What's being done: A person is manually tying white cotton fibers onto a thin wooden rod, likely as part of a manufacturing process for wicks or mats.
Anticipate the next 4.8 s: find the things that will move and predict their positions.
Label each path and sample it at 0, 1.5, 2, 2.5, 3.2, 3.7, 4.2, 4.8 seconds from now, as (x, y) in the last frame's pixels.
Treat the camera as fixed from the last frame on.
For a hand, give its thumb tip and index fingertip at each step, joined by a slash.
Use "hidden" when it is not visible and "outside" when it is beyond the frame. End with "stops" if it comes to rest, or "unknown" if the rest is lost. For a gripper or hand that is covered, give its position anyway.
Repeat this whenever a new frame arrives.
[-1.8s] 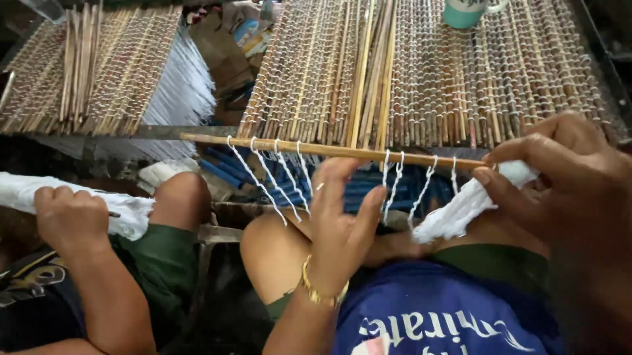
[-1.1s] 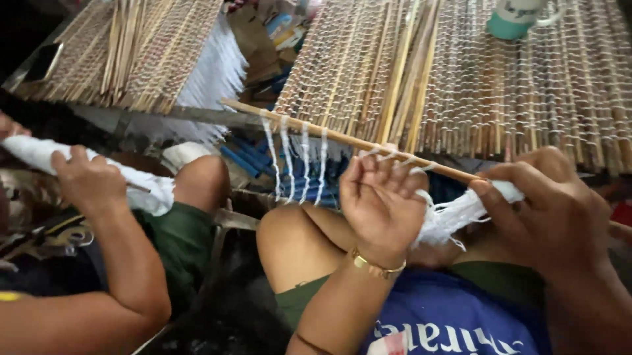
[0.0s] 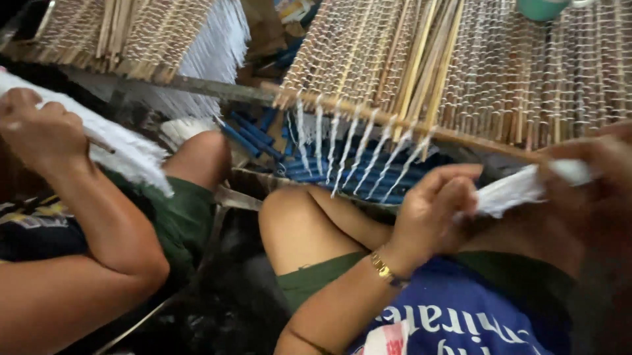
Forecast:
wooden rod with hanging white strings: (434, 132) (348, 144) (346, 140) (335, 131) (348, 128) (346, 136) (340, 129) (344, 142)
bundle of white cotton strings: (523, 185) (505, 216) (499, 217) (503, 212) (511, 216) (494, 217) (504, 219) (505, 222)
left hand: (461, 182)/(475, 174) (483, 191)/(481, 192) (433, 175)/(440, 180) (488, 210)/(461, 212) (461, 198)/(462, 175) (445, 189)/(431, 184) (428, 175)/(419, 179) (466, 208)/(436, 194)
right hand: (546, 166)/(544, 158) (521, 202)/(524, 194) (515, 200)/(535, 194) (518, 199)/(526, 190) (523, 198)/(529, 186) (527, 204)/(506, 184) (534, 203)/(509, 181) (533, 205)/(505, 184)

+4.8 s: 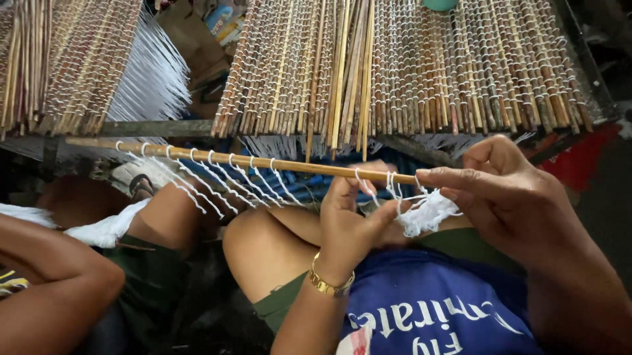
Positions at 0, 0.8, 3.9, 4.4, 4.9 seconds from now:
wooden rod with hanging white strings: (272, 164) (241, 149) (389, 134) (381, 134) (378, 136)
bundle of white cotton strings: (434, 209) (423, 202) hidden hidden (520, 194)
left hand: (400, 202)/(370, 196) (341, 174)/(354, 198) (230, 141)/(240, 112) (252, 148)/(262, 112) (363, 188)/(376, 165)
right hand: (455, 187)/(426, 174) (441, 184)/(415, 167) unknown

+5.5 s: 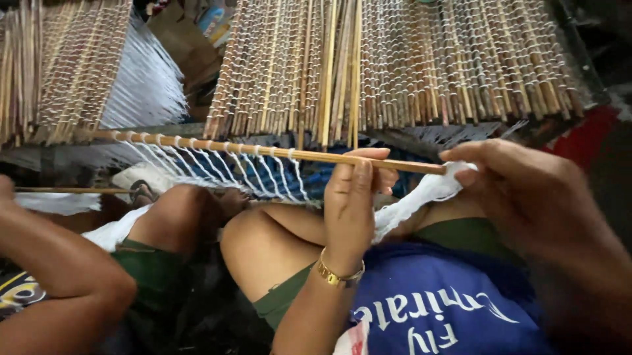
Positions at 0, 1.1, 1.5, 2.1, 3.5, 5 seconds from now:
wooden rod with hanging white strings: (272, 152) (231, 150) (236, 147) (231, 156) (226, 131) (247, 138)
bundle of white cotton strings: (425, 193) (429, 196) (438, 193) (433, 204) (425, 187) (422, 189)
left hand: (363, 163)/(385, 153) (385, 181)/(401, 176) (425, 197)/(437, 183) (374, 175)/(384, 169) (384, 174)/(396, 173) (288, 163)/(305, 176)
right hand: (462, 172)/(447, 159) (445, 179)/(436, 166) (445, 179)/(444, 170) (432, 183)/(454, 174) (452, 169)/(438, 157) (442, 172)/(441, 161)

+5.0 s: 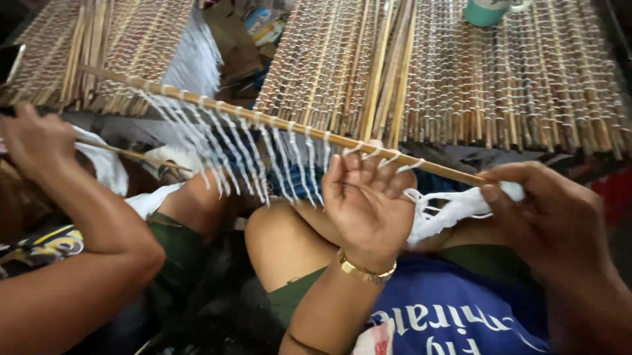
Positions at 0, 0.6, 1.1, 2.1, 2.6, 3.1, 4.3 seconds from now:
wooden rod with hanging white strings: (301, 129) (350, 91) (343, 118) (297, 133) (291, 126) (283, 126) (281, 153)
bundle of white cotton strings: (464, 204) (519, 189) (502, 185) (471, 206) (474, 204) (475, 206) hidden
left hand: (337, 158)/(353, 173) (346, 185)/(360, 209) (435, 223)/(442, 240) (421, 180)/(431, 193) (434, 186)/(438, 187) (457, 202)/(454, 193) (408, 182)/(421, 183)
right hand: (488, 190)/(488, 179) (569, 147)/(565, 140) (542, 166)/(530, 147) (497, 191)/(490, 178) (501, 188)/(492, 179) (471, 204)/(486, 176) outside

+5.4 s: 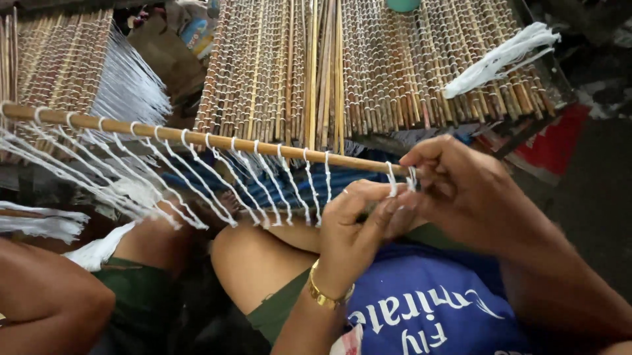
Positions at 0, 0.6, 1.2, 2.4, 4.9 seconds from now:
wooden rod with hanging white strings: (202, 139) (200, 155) (198, 154) (203, 165) hidden
left hand: (396, 203)/(399, 191) (372, 187)/(385, 189) (399, 195)/(401, 185) (367, 185)/(373, 209) unknown
right hand: (403, 198)/(411, 165) (409, 184)/(410, 171) (427, 166)/(412, 165) (419, 180)/(403, 164) (371, 240)/(364, 239)

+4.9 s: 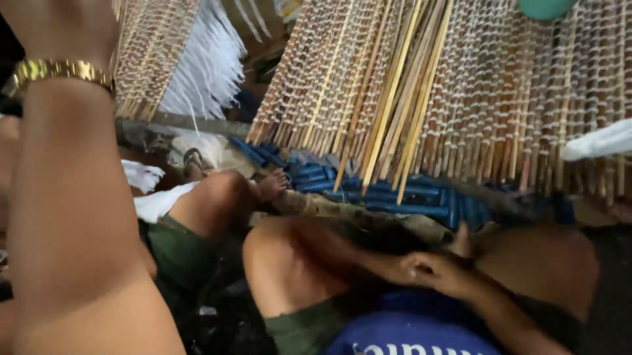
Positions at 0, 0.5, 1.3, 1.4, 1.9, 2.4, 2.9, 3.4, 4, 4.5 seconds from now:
wooden rod with hanging white strings: hidden (220, 23) (276, 48) (276, 52) (273, 64) stops
bare brown wooden rod: (367, 74) (367, 74) (367, 74) (367, 74) (367, 74) (367, 74) (366, 69) (551, 241) (547, 255) (582, 262)
right hand: (412, 272)/(405, 267) (419, 246)/(411, 239) (418, 243)/(409, 238) (417, 244)/(408, 239) (469, 264)/(455, 252) (583, 170)/(594, 153) (542, 200)/(556, 173) outside (609, 250)/(569, 241) (585, 276)/(558, 264)

